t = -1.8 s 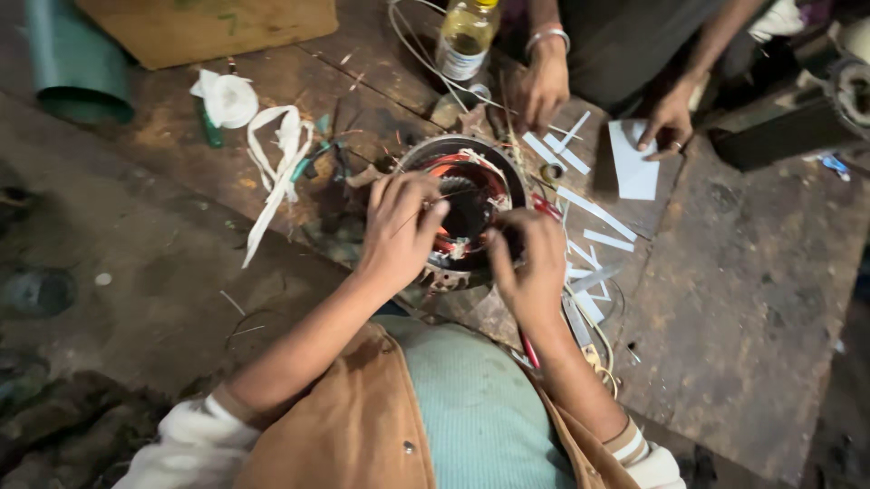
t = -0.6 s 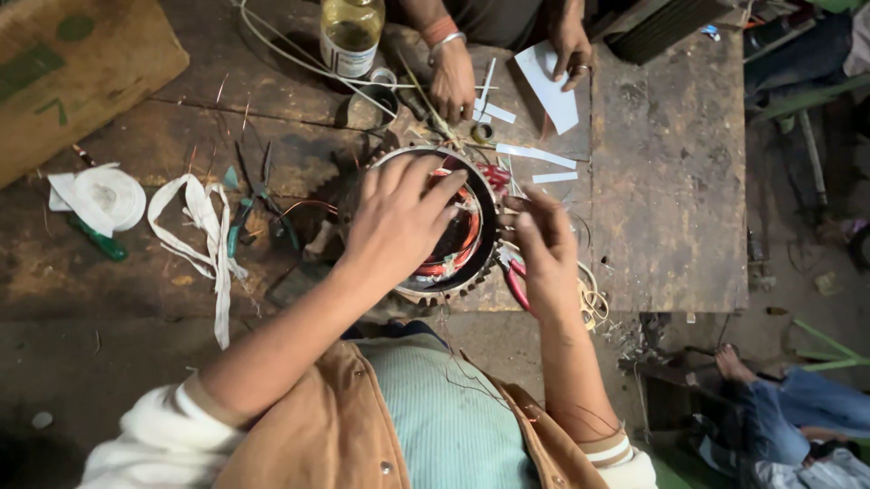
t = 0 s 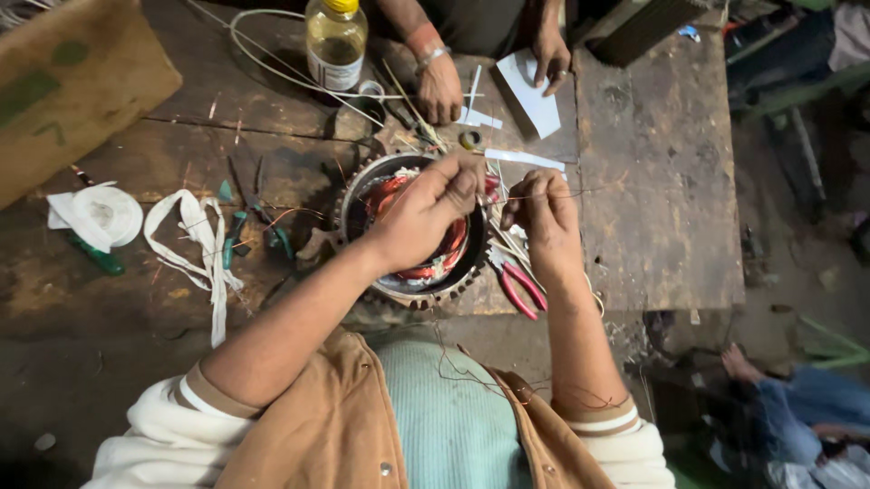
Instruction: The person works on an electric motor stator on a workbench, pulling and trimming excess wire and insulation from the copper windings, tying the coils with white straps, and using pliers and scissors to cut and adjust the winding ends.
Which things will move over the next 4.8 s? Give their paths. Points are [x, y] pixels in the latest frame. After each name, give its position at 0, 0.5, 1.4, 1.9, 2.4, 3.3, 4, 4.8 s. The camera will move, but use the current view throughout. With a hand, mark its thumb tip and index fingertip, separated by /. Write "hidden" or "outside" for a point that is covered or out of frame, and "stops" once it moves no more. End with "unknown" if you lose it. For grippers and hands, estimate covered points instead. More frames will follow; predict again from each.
thin copper wire offcut: [476, 378] [476, 378] [476, 378] [476, 378] [476, 378] [476, 378] [412, 369] [470, 307]
left hand: [487, 166]/[492, 182] [431, 205]/[441, 167] [408, 229]/[377, 216] [394, 208]/[404, 217] [169, 434]/[138, 407] [403, 192]/[379, 137] [391, 202]/[357, 141] [389, 337]/[400, 336]
right hand: [531, 174]/[516, 185] [510, 134]/[472, 160] [436, 180]/[425, 176] [463, 139]/[448, 154] [722, 162]/[693, 163] [424, 321]/[430, 244] [406, 325]/[423, 259] [455, 321]/[439, 304]

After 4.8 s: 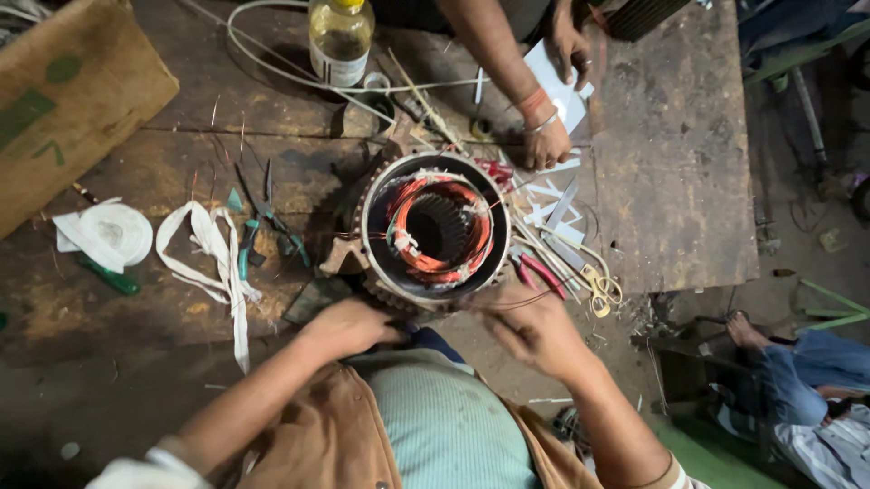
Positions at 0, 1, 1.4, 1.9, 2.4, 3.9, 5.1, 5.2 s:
left hand: [414, 339]/[424, 336] [160, 298]/[153, 285] [408, 299]/[443, 267] [477, 260]/[476, 249] [465, 276]/[454, 269] [386, 311]/[393, 306] [487, 359]/[511, 335] [491, 363]/[515, 341]
right hand: [483, 322]/[467, 306] [774, 230]/[777, 227] [514, 203]/[512, 181] [490, 260]/[490, 248] [492, 264]/[491, 249] [575, 229]/[566, 224] [523, 344]/[535, 329] [522, 357]/[533, 343]

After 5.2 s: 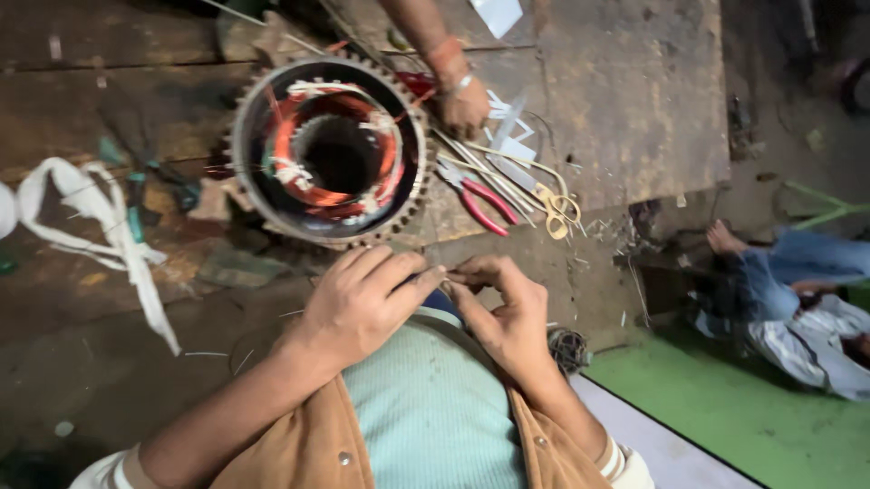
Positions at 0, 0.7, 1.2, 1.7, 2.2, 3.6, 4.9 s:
brass-handled scissors: [546, 194] [541, 213] [545, 225] [556, 187] [566, 146] stops
short cream insulation sleeve: [446, 278] [510, 229] [528, 192] [532, 201] [537, 228] [655, 219] [566, 187]
long cream insulation sleeve: [522, 162] [522, 162] [483, 164] [495, 179] [517, 120] stops
left hand: [415, 297]/[437, 270] [513, 228]/[511, 229] [548, 174]/[535, 167] [540, 194]/[527, 189] [553, 258]/[572, 249] [548, 223]/[531, 204] [451, 171]/[470, 134]
right hand: [456, 287]/[466, 270] [538, 227]/[549, 219] [541, 252]/[540, 243] [547, 205]/[554, 205] [540, 221]/[516, 226] [615, 227]/[628, 206] [531, 191]/[535, 174]

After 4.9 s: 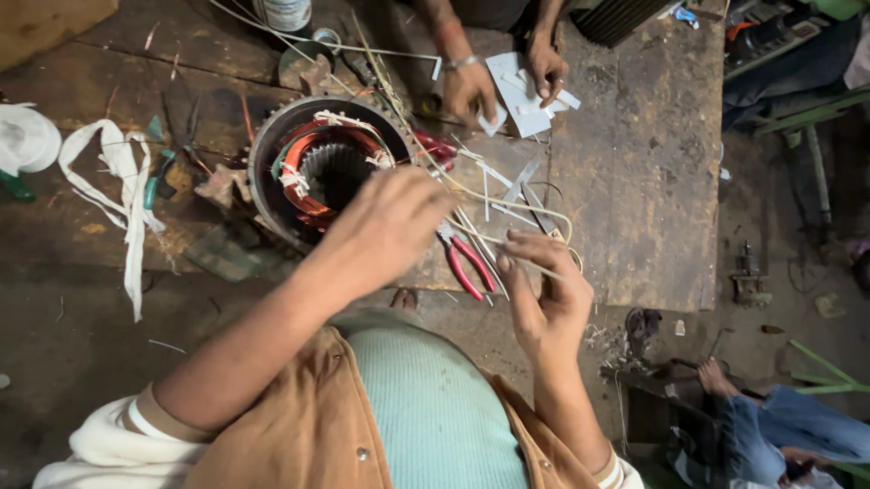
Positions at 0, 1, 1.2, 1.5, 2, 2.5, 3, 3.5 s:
brass-handled scissors: [548, 228] [548, 228] [554, 241] [552, 242] [534, 266] [459, 288] [408, 309] [413, 340]
short cream insulation sleeve: [533, 266] [496, 235] stops
left hand: [432, 224]/[455, 196] [308, 309]/[308, 293] [337, 316]/[337, 300] [349, 333]/[350, 319] [289, 323]/[276, 302] [189, 253]/[193, 245] [123, 163]/[127, 158] [259, 21]/outside
right hand: [500, 261]/[506, 247] [507, 268]/[511, 255] [547, 272]/[562, 254] [548, 267]/[559, 256] [542, 260]/[537, 275] [455, 308]/[455, 315] [406, 330]/[405, 333] [406, 358]/[406, 359]

